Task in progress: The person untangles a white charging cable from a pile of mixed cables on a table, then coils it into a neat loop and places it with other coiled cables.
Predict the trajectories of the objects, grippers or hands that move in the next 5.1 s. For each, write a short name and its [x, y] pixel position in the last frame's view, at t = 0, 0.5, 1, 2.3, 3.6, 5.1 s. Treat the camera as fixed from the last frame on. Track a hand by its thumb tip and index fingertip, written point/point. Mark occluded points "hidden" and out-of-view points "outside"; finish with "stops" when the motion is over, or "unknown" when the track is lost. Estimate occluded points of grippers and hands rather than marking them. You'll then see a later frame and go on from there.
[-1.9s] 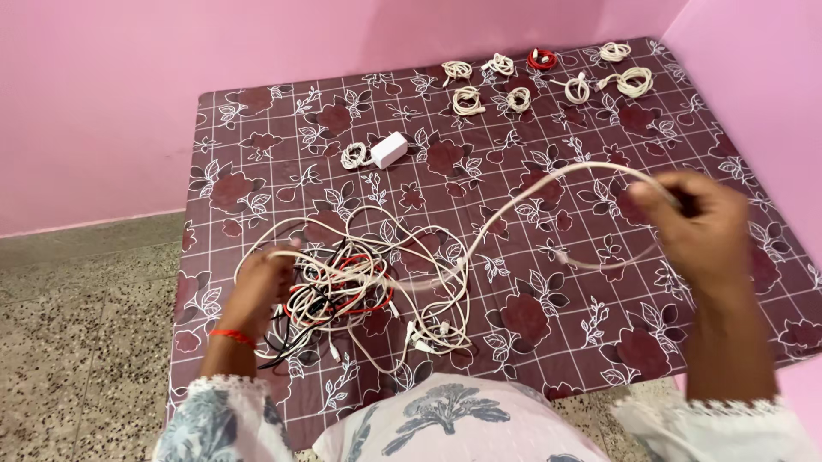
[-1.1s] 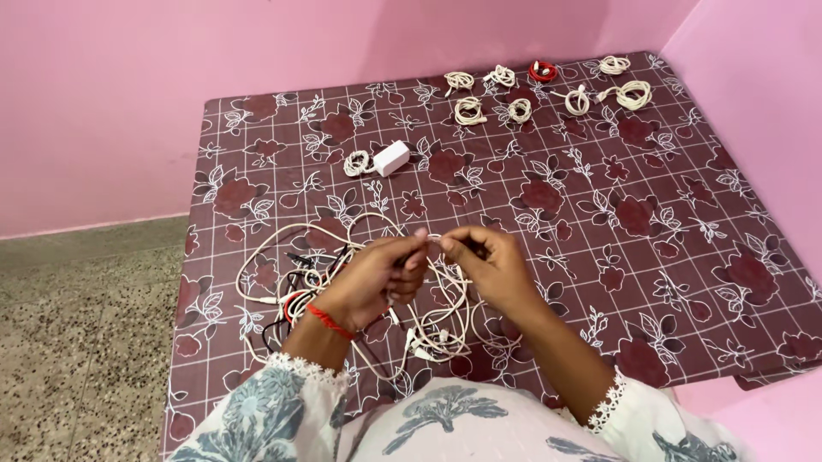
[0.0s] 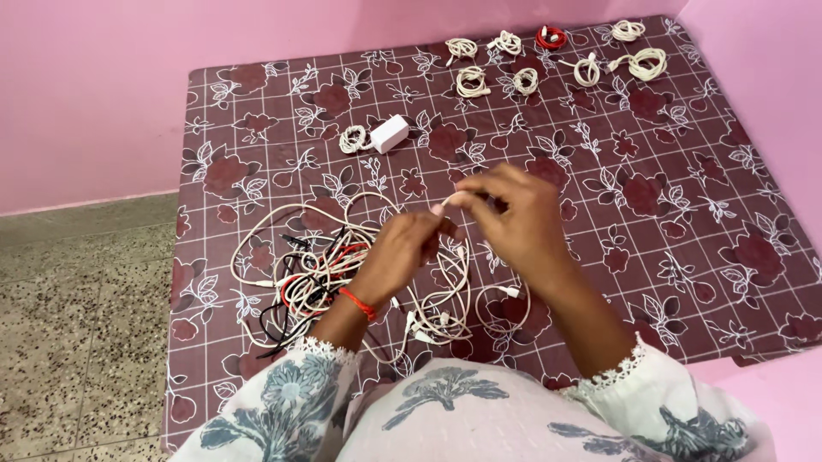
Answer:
white charging cable: [443, 212] [431, 207] [430, 214] [428, 203] [413, 189] [425, 223]
left hand: [429, 212]/[450, 245] [415, 165]/[439, 161] [437, 199]/[431, 204] [436, 196]/[431, 210] [420, 180]/[413, 193] [431, 208]/[439, 189]
right hand: [457, 201]/[460, 190] [445, 216]/[437, 222] [444, 241]/[447, 236] [443, 235]/[439, 227] [441, 242]/[434, 238] [441, 263]/[433, 268]

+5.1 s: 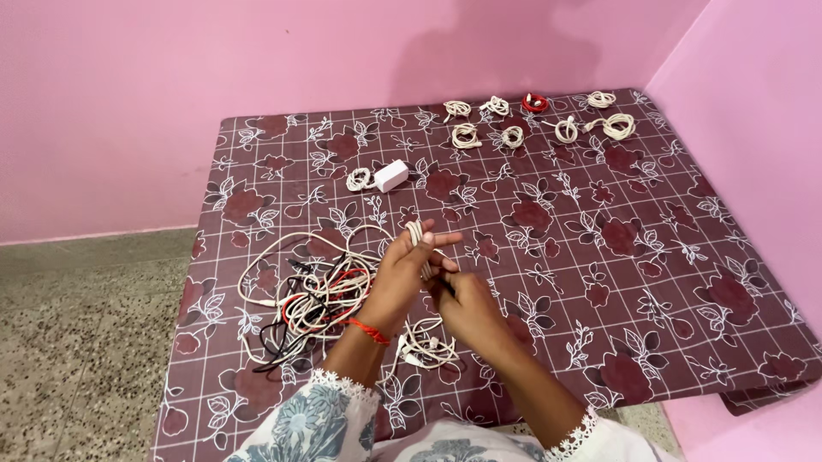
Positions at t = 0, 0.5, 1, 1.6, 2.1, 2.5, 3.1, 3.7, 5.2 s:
white charging cable: [421, 249] [426, 251] [427, 244] [433, 257] [427, 260] [428, 265] [424, 267] stops
left hand: [427, 233]/[434, 218] [431, 236]/[455, 247] [420, 244]/[428, 247] [396, 243]/[409, 247] [410, 257]/[402, 254] [392, 253]/[396, 246] [420, 262]/[421, 257] [410, 271]/[408, 281] [427, 279]/[418, 265]
right hand: [435, 287]/[427, 292] [452, 261]/[434, 262] [445, 247]/[436, 248] [444, 257]/[440, 262] [439, 257]/[439, 260] [440, 258]/[443, 255] [437, 261]/[437, 260] [430, 262]/[426, 261] [426, 274]/[433, 264]

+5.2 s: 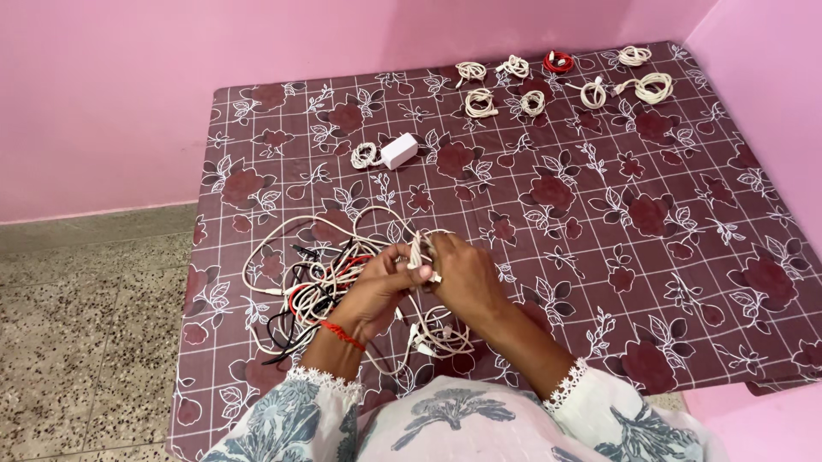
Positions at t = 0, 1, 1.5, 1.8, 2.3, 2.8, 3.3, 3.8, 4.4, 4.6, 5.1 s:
white charging cable: [424, 257] [407, 265] [433, 255] [434, 252] [435, 225] [415, 223] [427, 241] [429, 258] stops
left hand: [429, 271]/[421, 255] [403, 257]/[411, 256] [417, 256]/[439, 252] [423, 249]/[444, 247] [431, 218]/[447, 200] [427, 230]/[414, 214] [411, 238]/[439, 237] [423, 263]/[436, 255] [425, 258]/[421, 251] stops
right hand: [429, 263]/[437, 252] [424, 258]/[417, 253] [444, 243]/[432, 240] [442, 245]/[431, 242] [445, 240]/[433, 253] [439, 261]/[430, 249] [427, 248]/[435, 222] [430, 260]/[430, 229] [435, 253]/[429, 244] [438, 255]/[435, 248] [438, 257]/[438, 248]

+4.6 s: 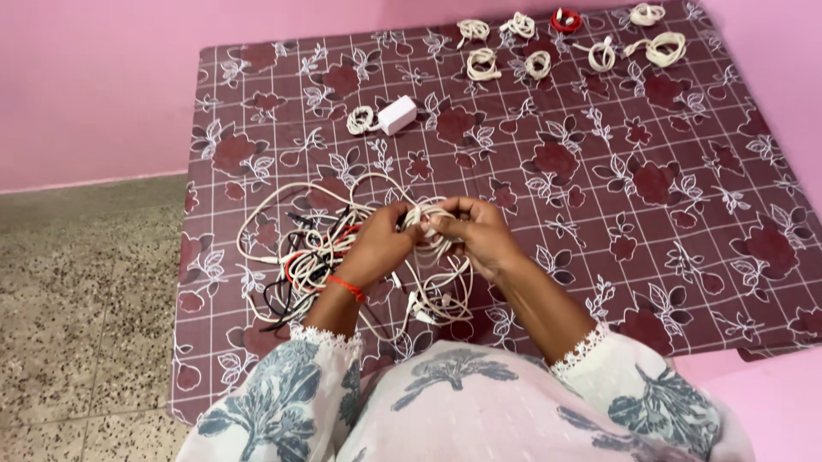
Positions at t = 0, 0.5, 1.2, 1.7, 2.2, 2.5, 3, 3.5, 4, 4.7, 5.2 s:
white charging cable: [428, 228] [434, 227] [432, 218] [407, 224] [413, 220] [424, 217] [430, 220] [411, 219] [412, 212] [435, 214] [435, 217]
left hand: [424, 226]/[419, 219] [430, 225]/[422, 213] [424, 210]/[421, 193] [403, 216]/[395, 210] [401, 211]/[394, 201] [418, 208]/[411, 206] [415, 204]/[412, 200] [399, 209]/[391, 205] [409, 216]/[400, 197] [425, 210]/[448, 189] [433, 211]/[445, 189]
right hand: [438, 222]/[435, 215] [438, 225]/[438, 215] [442, 220]/[431, 204] [477, 210]/[474, 199] [432, 228]/[431, 205] [439, 213]/[434, 201] [455, 221]/[433, 206] [461, 212]/[454, 212] [434, 222]/[422, 204] [451, 210]/[443, 193] [444, 224]/[441, 199]

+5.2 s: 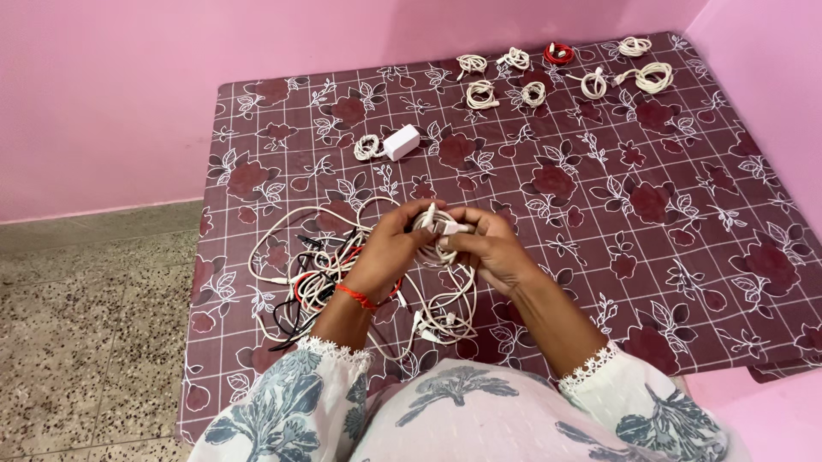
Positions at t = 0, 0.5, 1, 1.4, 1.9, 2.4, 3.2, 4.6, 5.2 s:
white charging cable: [437, 236] [432, 233] [427, 236] [443, 240] [446, 245] [441, 250] [444, 241] [422, 250] [425, 265]
left hand: [435, 229]/[445, 209] [430, 227]/[434, 203] [425, 231]/[430, 207] [437, 236]/[450, 209] [430, 240]/[443, 220] [439, 244]/[444, 222] [435, 243]/[441, 222] [410, 246]/[410, 228] [406, 220]/[432, 238]
right hand: [445, 243]/[442, 218] [458, 216]/[449, 224] [446, 233]/[438, 215] [452, 229]/[451, 211] [452, 235]/[444, 219] [454, 236]/[451, 228] [449, 242]/[449, 221] [435, 246]/[430, 241] [442, 259]/[435, 252]

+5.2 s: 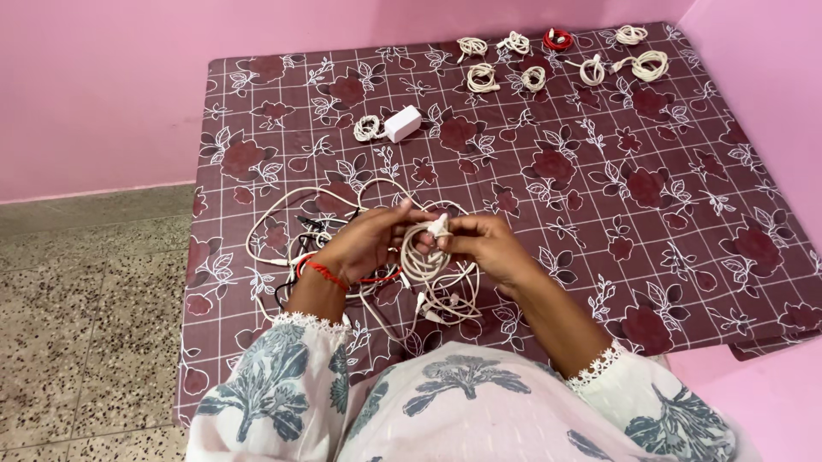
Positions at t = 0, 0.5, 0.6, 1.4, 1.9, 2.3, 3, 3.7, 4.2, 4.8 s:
white charging cable: [425, 249] [423, 257] [422, 255] [419, 246] [419, 253] [421, 255] [415, 262] stops
left hand: [408, 203]/[434, 222] [431, 234]/[434, 229] [429, 243]/[434, 229] [413, 242]/[412, 230] [416, 252]/[416, 224] [414, 252]/[399, 213] [413, 253]/[401, 227] [372, 208]/[419, 232] [413, 245]/[421, 237] [402, 248]/[398, 243]
right hand: [442, 243]/[435, 237] [437, 247]/[430, 243] [437, 246]/[430, 242] [433, 246]/[429, 246] [432, 245]/[431, 253] [431, 248]/[430, 254] [429, 253]/[426, 259] [429, 249]/[427, 256] [429, 256]/[425, 261] [424, 261]/[424, 266]

